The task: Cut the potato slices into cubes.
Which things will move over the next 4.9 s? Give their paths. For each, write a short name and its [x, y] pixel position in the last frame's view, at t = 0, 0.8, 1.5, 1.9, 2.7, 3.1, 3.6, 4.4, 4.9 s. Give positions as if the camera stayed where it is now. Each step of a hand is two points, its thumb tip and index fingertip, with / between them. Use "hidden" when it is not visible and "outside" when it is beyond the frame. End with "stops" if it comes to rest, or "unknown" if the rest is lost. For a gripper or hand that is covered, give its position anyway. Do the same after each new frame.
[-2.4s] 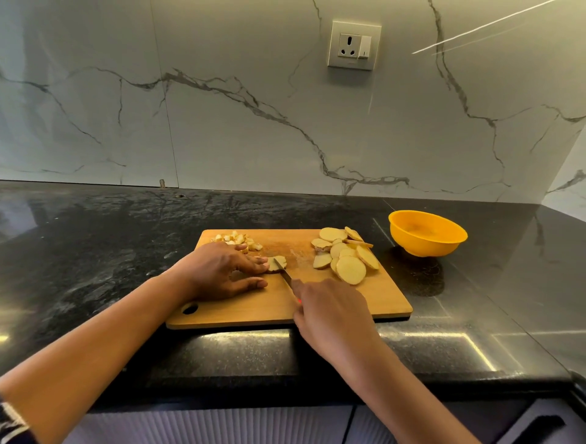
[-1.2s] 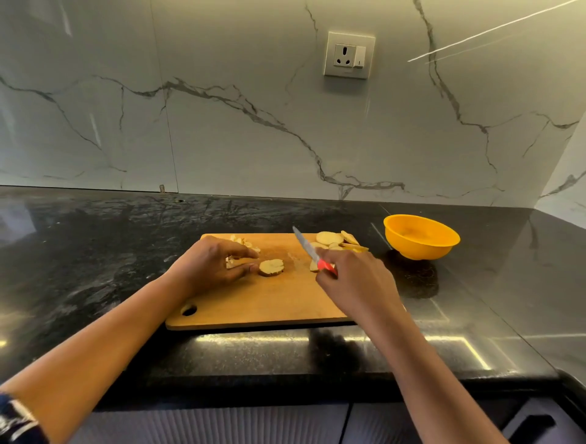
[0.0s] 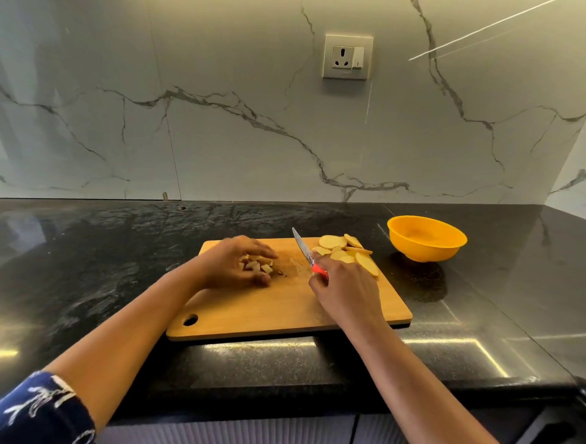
red-handled knife: [310, 259] [311, 259] [311, 259] [316, 256] [347, 238] [348, 238] [320, 263] [301, 286] [296, 284]
small potato slice: hidden hidden hidden hidden [321, 253] [313, 250] [281, 277] stops
left hand: [270, 276]/[279, 260] [287, 273]/[290, 267] [251, 249]/[254, 235] [249, 237]/[258, 232] [322, 259]/[325, 253] [311, 254]/[318, 243] [261, 264]/[280, 253] [267, 286]/[283, 276] [266, 286]/[284, 274]
right hand: [309, 263]/[311, 235] [307, 263]/[311, 235] [309, 264]/[313, 234] [315, 261]/[319, 234] [346, 243]/[352, 218] [347, 244]/[354, 219] [317, 268]/[320, 238] [295, 290]/[293, 265] [292, 288]/[288, 263]

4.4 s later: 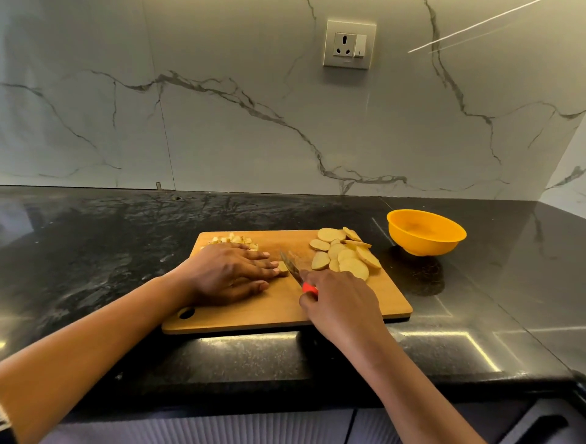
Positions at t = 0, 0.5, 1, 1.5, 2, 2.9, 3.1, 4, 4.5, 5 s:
red-handled knife: [300, 279] [296, 277] [298, 285] [305, 279] [295, 279] [328, 248] [328, 250] [328, 254] [323, 255] [321, 271]
left hand: [266, 279]/[282, 269] [265, 279]/[282, 267] [265, 281]/[282, 269] [265, 279]/[280, 269] [264, 280]/[281, 268] [279, 258]/[301, 247] [282, 261]/[303, 262] [279, 266]/[297, 263] [281, 271]/[289, 264] [285, 275]/[270, 254]
right hand: [295, 283]/[293, 257] [292, 281]/[287, 256] [297, 292]/[289, 268] [302, 280]/[292, 255] [294, 283]/[284, 260] [326, 250]/[328, 224] [325, 253]/[331, 224] [327, 253]/[331, 225] [320, 255]/[325, 227] [321, 274]/[315, 251]

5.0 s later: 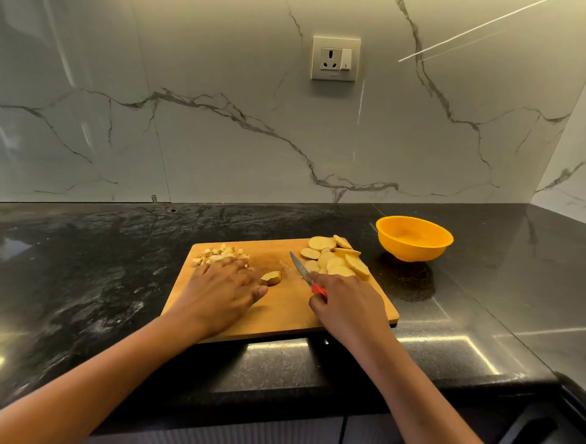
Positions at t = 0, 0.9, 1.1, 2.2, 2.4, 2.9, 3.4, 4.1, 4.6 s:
red-handled knife: [309, 279] [299, 289] [293, 289] [286, 301] [285, 288] [269, 282] [286, 285] [294, 293] [314, 250]
small potato slice: [270, 277] [269, 277] [269, 277] [267, 277] [263, 277] [266, 276] [268, 275] [271, 276] [282, 269]
left hand: [272, 285]/[260, 264] [261, 298]/[273, 261] [253, 296]/[274, 268] [244, 296]/[270, 269] [240, 294]/[267, 273] [241, 295]/[268, 277] [244, 282]/[259, 271] [255, 278]/[268, 266] [284, 272]/[293, 264]
right hand: [308, 283]/[303, 259] [294, 289]/[288, 265] [288, 290]/[283, 267] [284, 308]/[277, 288] [278, 291]/[277, 271] [271, 295]/[268, 284] [289, 292]/[283, 255] [304, 299]/[291, 269] [316, 266]/[319, 232]

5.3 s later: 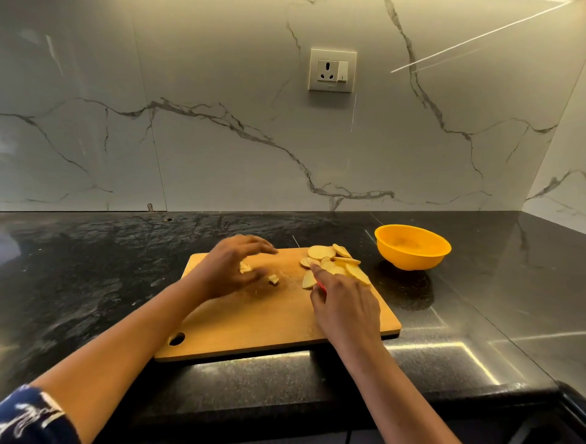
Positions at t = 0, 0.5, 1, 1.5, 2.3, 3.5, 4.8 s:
red-handled knife: [309, 268] [301, 272] [295, 260] [299, 264] [344, 243] [309, 263] [284, 291]
small potato slice: [273, 279] [251, 271] hidden hidden hidden hidden hidden
round potato slice: [309, 262] [309, 262] hidden hidden [311, 263] [272, 289] [271, 286]
left hand: [272, 270]/[279, 252] [256, 266]/[263, 261] [251, 272]/[257, 256] [234, 254]/[240, 253] [312, 265]/[310, 241] [264, 278]/[263, 269] [263, 304]/[271, 288]
right hand: [312, 274]/[315, 241] [304, 280]/[305, 249] [295, 264]/[296, 240] [298, 269]/[300, 241] [343, 249]/[348, 227] [308, 266]/[308, 239] [286, 299]/[279, 283]

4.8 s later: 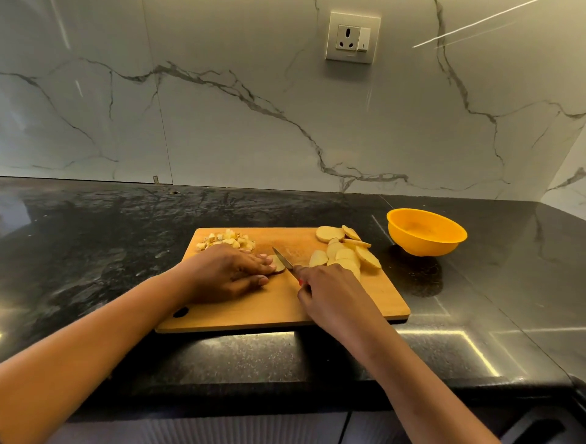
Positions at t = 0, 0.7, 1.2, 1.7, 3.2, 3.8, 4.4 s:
red-handled knife: [291, 269] [305, 283] [296, 274] [296, 277] [276, 267] [322, 243] [314, 234]
left hand: [269, 281]/[278, 266] [270, 280]/[276, 264] [264, 277]/[275, 263] [265, 278]/[277, 263] [263, 280]/[275, 266] [269, 256]/[273, 239] [258, 246]/[282, 247]
right hand: [293, 278]/[286, 261] [309, 288]/[296, 277] [301, 276]/[292, 262] [300, 281]/[290, 260] [276, 281]/[276, 273] [324, 244]/[319, 218] [316, 241]/[319, 210]

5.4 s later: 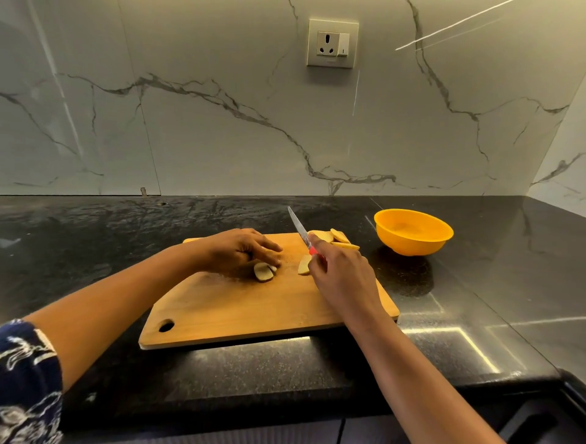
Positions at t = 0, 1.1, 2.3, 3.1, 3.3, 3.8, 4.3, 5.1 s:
red-handled knife: [307, 241] [308, 239] [312, 239] [301, 261] [299, 269] [300, 279] [287, 282] [283, 279]
left hand: [253, 254]/[282, 263] [263, 269]/[277, 269] [259, 278]/[281, 263] [272, 270]/[263, 251] [269, 257]/[268, 248] [268, 261]/[272, 261] [266, 271]/[268, 256] [266, 267]/[269, 249]
right hand: [309, 247]/[310, 219] [310, 246]/[311, 218] [315, 245]/[317, 215] [299, 262]/[296, 234] [297, 271]/[295, 242] [297, 281]/[293, 256] [285, 289]/[284, 280] [281, 281]/[279, 271]

